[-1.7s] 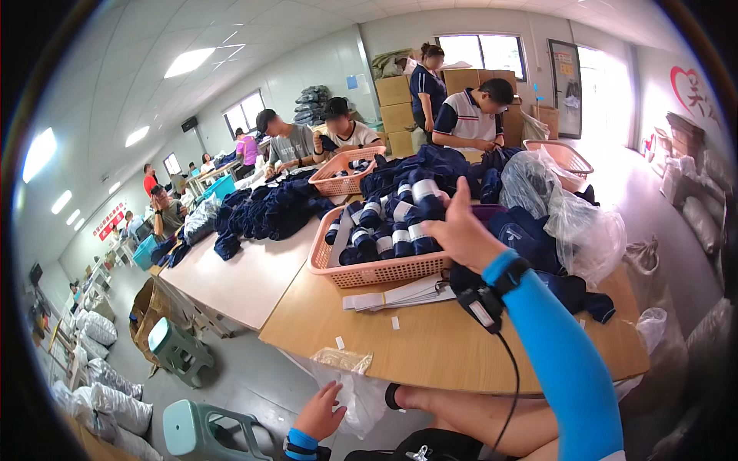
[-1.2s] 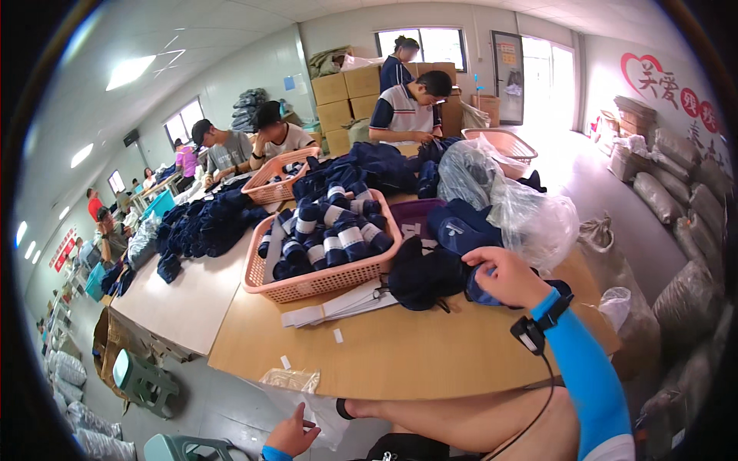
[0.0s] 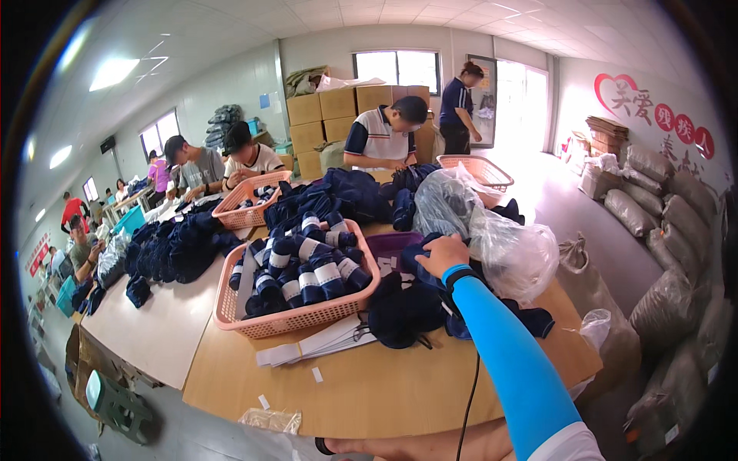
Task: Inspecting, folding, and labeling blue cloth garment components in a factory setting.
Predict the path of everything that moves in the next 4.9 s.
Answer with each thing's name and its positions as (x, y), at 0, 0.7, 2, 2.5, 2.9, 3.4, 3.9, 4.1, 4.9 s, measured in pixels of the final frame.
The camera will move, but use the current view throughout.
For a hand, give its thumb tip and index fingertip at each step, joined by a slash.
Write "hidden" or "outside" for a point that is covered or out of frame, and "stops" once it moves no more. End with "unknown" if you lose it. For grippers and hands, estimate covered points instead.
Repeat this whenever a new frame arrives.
navy blue sock: (431, 249) (421, 227) (346, 389) (362, 399) (373, 399) (374, 400) (373, 402) (369, 402) (386, 405)
left hand: outside outside (369, 387)/(369, 366) (364, 381)/(350, 358) (361, 382)/(344, 357) (358, 381)/(351, 365) (350, 378)/(343, 360) (350, 377)/(342, 360) (374, 381)/(358, 356)
right hand: (418, 255)/(427, 250) (439, 203)/(448, 204) (423, 418)/(410, 407) (425, 427)/(417, 419) (432, 422)/(422, 416) (430, 437)/(422, 429) (431, 432)/(421, 427) (430, 426)/(418, 419) (435, 436)/(428, 433)

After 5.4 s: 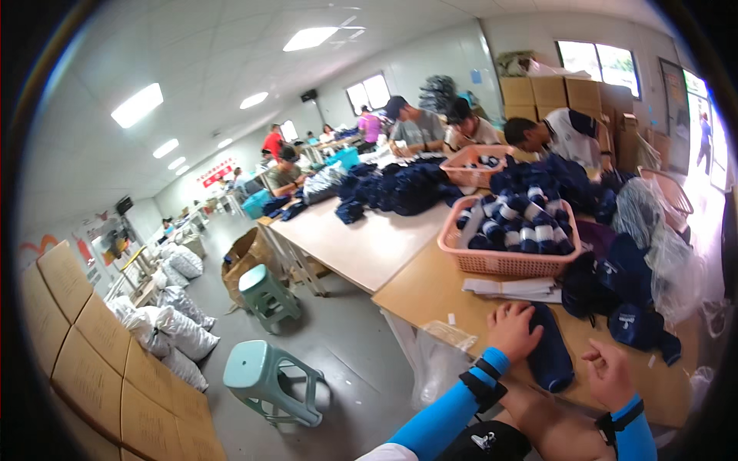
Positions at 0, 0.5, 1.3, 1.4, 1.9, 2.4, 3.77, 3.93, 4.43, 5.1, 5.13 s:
navy blue sock: (549, 348) (540, 341) (522, 328) (523, 330) (517, 321) (528, 323) (520, 349) (520, 349) (520, 349) (531, 334) (531, 334)
navy eye mask with white logo: (635, 326) (635, 326) (635, 326) (635, 326) (619, 322) (669, 342) (609, 365) (571, 374) (566, 373) (567, 346) (567, 342)
left hand: (535, 327)/(528, 306) (559, 322)/(579, 271) (519, 340)/(517, 311) (524, 344)/(527, 314) (543, 361)/(550, 333) (549, 359)/(554, 320) (499, 405)/(516, 391) (490, 371)/(506, 372) (539, 400)/(552, 383) (522, 371)/(529, 331) (520, 374)/(530, 336)
right hand: (588, 367)/(588, 346) (611, 346)/(613, 333) (599, 359)/(599, 347) (593, 361)/(595, 343) (616, 341)/(628, 301) (645, 328)/(647, 320) (616, 348)/(613, 342) (594, 353)/(600, 352) (565, 367)/(550, 361) (564, 331)/(568, 323) (564, 332)/(570, 320)

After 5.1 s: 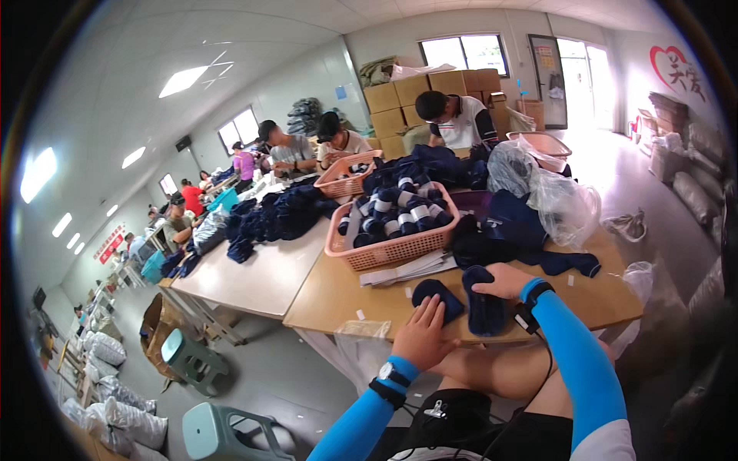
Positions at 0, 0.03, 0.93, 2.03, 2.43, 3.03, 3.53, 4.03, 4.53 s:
navy blue sock: (437, 298) (438, 299) (478, 299) (479, 308) (477, 310) (476, 317) (475, 320) (471, 311) hidden
navy eye mask with white logo: (483, 302) (482, 299) (474, 290) (474, 301) (473, 302) (473, 309) (473, 313) (467, 305) hidden
left hand: (450, 338)/(440, 301) (450, 342)/(443, 306) (468, 319)/(477, 298) (473, 335)/(481, 321) (467, 320)/(470, 311) (470, 333)/(471, 323) (468, 303)/(467, 306) (469, 315)/(467, 305) (476, 300)/(475, 300)
right hand: (474, 290)/(476, 283) (475, 291)/(478, 280) (490, 341)/(487, 326) (493, 336)/(493, 325) (477, 316)/(483, 320) (482, 327)/(486, 318) (478, 303)/(483, 307) (475, 296)/(477, 299) (486, 289)/(489, 294)

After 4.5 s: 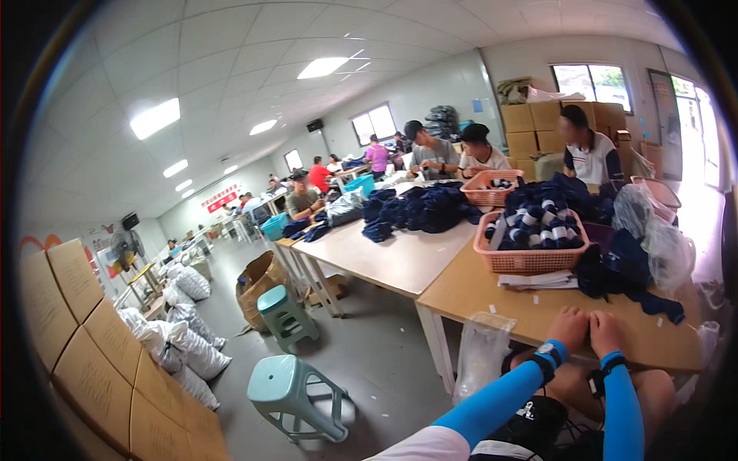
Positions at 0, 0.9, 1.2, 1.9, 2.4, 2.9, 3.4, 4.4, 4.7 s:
navy blue sock: hidden hidden hidden (601, 349) (595, 354) (585, 353) (601, 355) (599, 361) (605, 358)
navy eye mask with white logo: hidden hidden hidden (600, 350) (594, 355) (583, 354) (600, 356) (597, 364) (602, 360)
left hand: (583, 322)/(581, 323) (589, 336)/(590, 315) (587, 343)/(589, 324) (595, 369)/(599, 342) (594, 374)/(597, 345) (585, 371)/(588, 340) (592, 374)/(599, 344) (601, 389)/(604, 368) (602, 379)/(595, 349)
right hand: (593, 315)/(593, 320) (600, 312)/(600, 318) (605, 315)/(604, 320) (603, 365)/(613, 347) (596, 373)/(607, 355) (591, 369)/(602, 355) (609, 369)/(614, 354) (597, 379)/(594, 373) (597, 368)/(614, 368)

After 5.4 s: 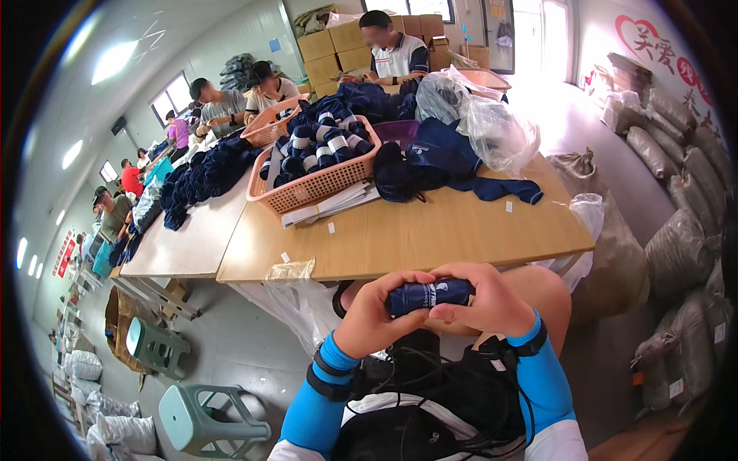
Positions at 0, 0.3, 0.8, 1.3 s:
navy blue sock: (429, 296) (430, 298) (429, 293) (444, 279)
navy eye mask with white logo: (429, 296) (430, 298) (429, 293) (444, 279)
left hand: (424, 313)/(424, 279) (425, 320)/(419, 281) (427, 307)/(422, 277) (429, 291)/(406, 255)
right hand: (433, 315)/(432, 279) (432, 316)/(423, 291) (432, 315)/(425, 289) (444, 296)/(440, 274)

